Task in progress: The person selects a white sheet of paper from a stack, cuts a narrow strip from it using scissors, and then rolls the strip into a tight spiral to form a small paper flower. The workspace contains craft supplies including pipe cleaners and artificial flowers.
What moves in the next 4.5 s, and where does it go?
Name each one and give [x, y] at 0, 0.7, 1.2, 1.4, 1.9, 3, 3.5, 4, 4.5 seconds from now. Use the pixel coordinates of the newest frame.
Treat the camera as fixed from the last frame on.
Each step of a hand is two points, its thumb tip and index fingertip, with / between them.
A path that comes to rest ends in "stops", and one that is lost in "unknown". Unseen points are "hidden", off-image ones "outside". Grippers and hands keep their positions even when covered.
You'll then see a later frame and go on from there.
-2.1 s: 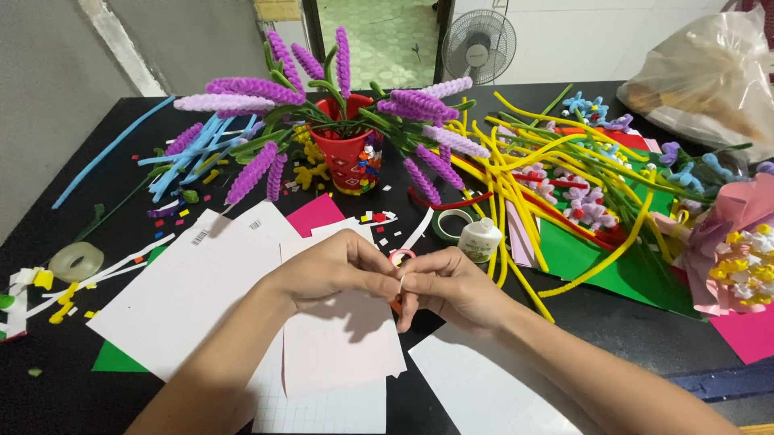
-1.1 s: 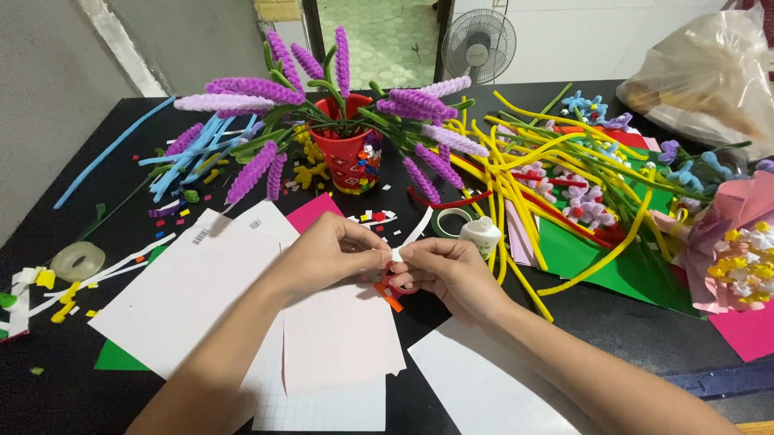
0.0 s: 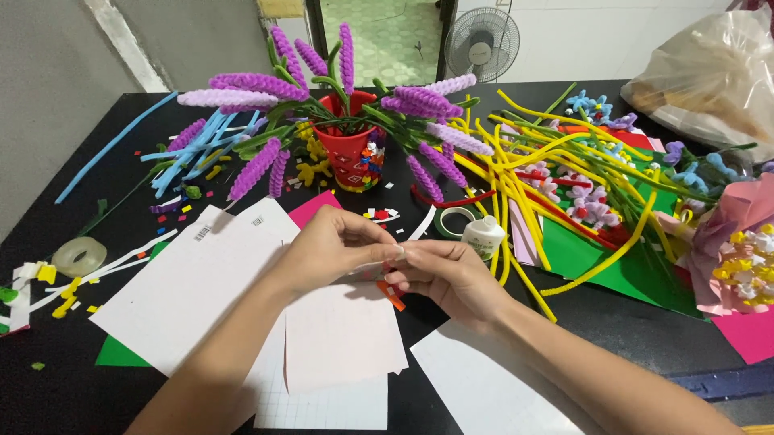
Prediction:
small folded white paper piece: [402, 250] [399, 255] [403, 255] [403, 265] [401, 281] [402, 240] [401, 244] stops
left hand: [401, 261]/[400, 250] [395, 258]/[400, 254] [400, 249]/[405, 259] [403, 270]/[410, 271] [402, 286]/[404, 282] [394, 245]/[399, 230] stops
right hand: [408, 254]/[391, 250] [399, 260]/[394, 252] [407, 258]/[399, 256] [402, 269]/[393, 268] [401, 285]/[391, 272] [404, 248]/[395, 241] [405, 250]/[397, 245] stops

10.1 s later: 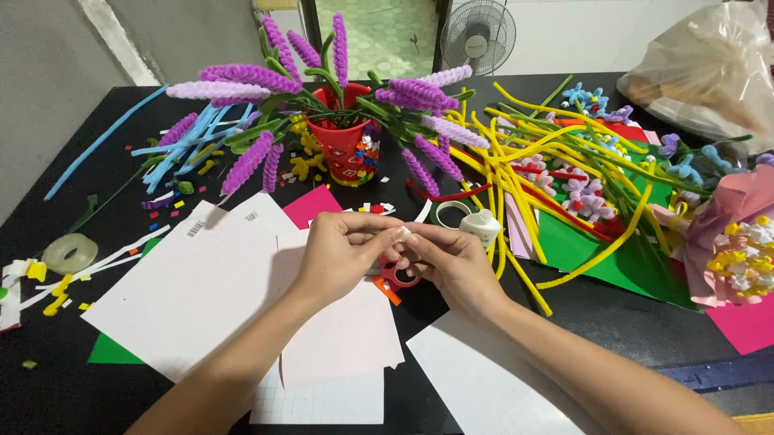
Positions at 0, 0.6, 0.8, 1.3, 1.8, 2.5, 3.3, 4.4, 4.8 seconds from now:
left hand: [398, 238]/[406, 225] [394, 240]/[402, 222] [393, 241]/[401, 221] [398, 238]/[404, 221] [398, 236]/[402, 227] [403, 238]/[405, 243] [390, 241]/[398, 228] [398, 238]/[406, 242] [399, 240]/[403, 242]
right hand: [406, 238]/[398, 229] [404, 238]/[398, 230] [407, 239]/[401, 229] [399, 243]/[402, 220] [407, 247]/[404, 226] [396, 255]/[394, 227] [407, 246]/[403, 223] [399, 251]/[394, 226] [406, 255]/[395, 224]

